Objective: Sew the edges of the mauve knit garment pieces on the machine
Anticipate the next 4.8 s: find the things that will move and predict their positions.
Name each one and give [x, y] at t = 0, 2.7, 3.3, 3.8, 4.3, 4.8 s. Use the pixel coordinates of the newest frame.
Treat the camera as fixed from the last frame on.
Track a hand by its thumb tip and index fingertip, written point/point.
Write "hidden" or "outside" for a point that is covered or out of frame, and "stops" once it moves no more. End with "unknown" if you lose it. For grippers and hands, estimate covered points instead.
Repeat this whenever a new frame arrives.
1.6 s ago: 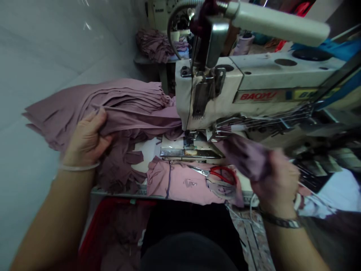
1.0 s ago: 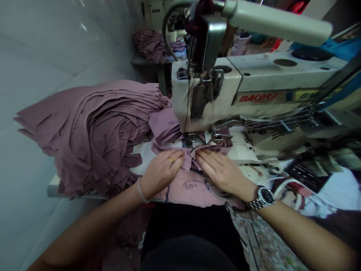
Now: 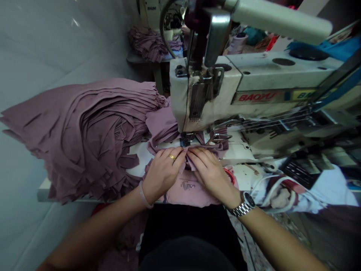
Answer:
left hand: [179, 162]/[187, 152] [136, 133]/[142, 122] [159, 140]/[156, 135] [146, 144]/[152, 142] [148, 150]/[148, 152] [91, 128]/[101, 124]

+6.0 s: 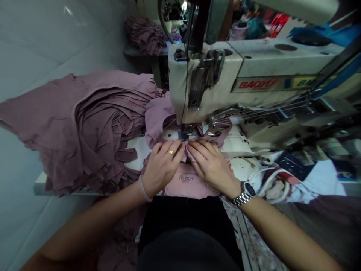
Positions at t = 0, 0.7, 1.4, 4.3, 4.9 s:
mauve knit garment piece: hidden hidden hidden [168, 125] [171, 132]
left hand: [178, 156]/[185, 145] [178, 154]/[184, 141] [181, 152]/[184, 146] [109, 112]/[111, 113] [175, 157]/[184, 150]
right hand: [192, 158]/[188, 145] [190, 156]/[186, 143] [189, 151]/[185, 145] [298, 149]/[270, 146] [202, 158]/[194, 151]

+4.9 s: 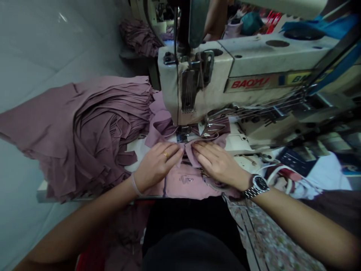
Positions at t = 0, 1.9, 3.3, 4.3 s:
red-handled scissors: [210, 168] [210, 168] [209, 166] [218, 188]
mauve knit garment piece: [168, 134] [215, 139] [203, 141] [203, 142]
left hand: [174, 159]/[183, 151] [197, 142]/[200, 138] [193, 155]/[194, 155] [188, 153]/[190, 155]
right hand: [201, 159]/[193, 152] [269, 143]/[272, 136] [225, 180]/[214, 170] [233, 197]/[208, 186]

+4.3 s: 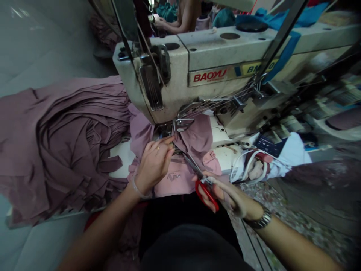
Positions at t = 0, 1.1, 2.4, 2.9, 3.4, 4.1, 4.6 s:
red-handled scissors: [201, 181] [186, 164] stops
mauve knit garment piece: [186, 138] [185, 137] [185, 137] [192, 128] [191, 133] [168, 132] [168, 144]
left hand: [171, 151]/[173, 153] [169, 154]/[171, 154] [134, 193]/[134, 191] [142, 143]/[140, 141] [130, 147]/[127, 139] [96, 147]/[103, 145] [155, 155]/[160, 143]
right hand: [213, 187]/[193, 181] [185, 175]/[179, 163] [198, 170]/[183, 161] [202, 143]/[201, 141] [223, 148]/[223, 146] [187, 149]/[176, 139] [189, 150]/[182, 143]

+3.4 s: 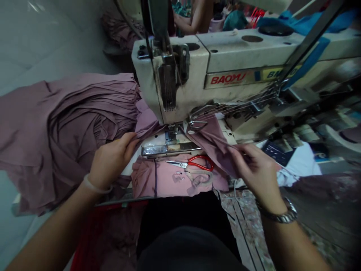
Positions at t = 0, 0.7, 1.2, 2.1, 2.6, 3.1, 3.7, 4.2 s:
mauve knit garment piece: [197, 135] [175, 133] [173, 144] [167, 140] [164, 138] [163, 135] [163, 133] [165, 133]
left hand: [136, 145]/[134, 137] [104, 143]/[110, 141] [161, 154]/[166, 144] [165, 155]/[171, 141] [167, 157]/[171, 144] [166, 156]/[171, 143] [166, 153]/[171, 141] [171, 152]/[172, 146]
right hand: [232, 153]/[231, 151] [193, 151]/[183, 141] [195, 153]/[189, 145] [183, 155]/[178, 143] [181, 156]/[175, 145] [178, 157]/[173, 145] [177, 153]/[173, 141] [178, 153]/[173, 147]

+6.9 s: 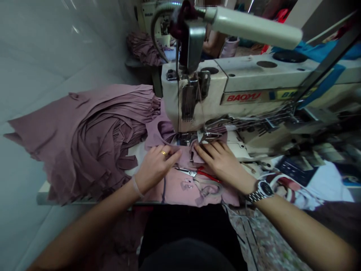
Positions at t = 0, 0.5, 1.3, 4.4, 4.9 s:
mauve knit garment piece: hidden hidden hidden [162, 129] [180, 151]
left hand: [176, 162]/[183, 153] [176, 164]/[183, 153] [178, 163]/[184, 151] [134, 145]/[139, 140] [164, 158]/[166, 143]
right hand: [199, 164]/[194, 147] [196, 162]/[189, 153] [192, 163]/[186, 151] [234, 128]/[233, 130] [192, 175]/[186, 162]

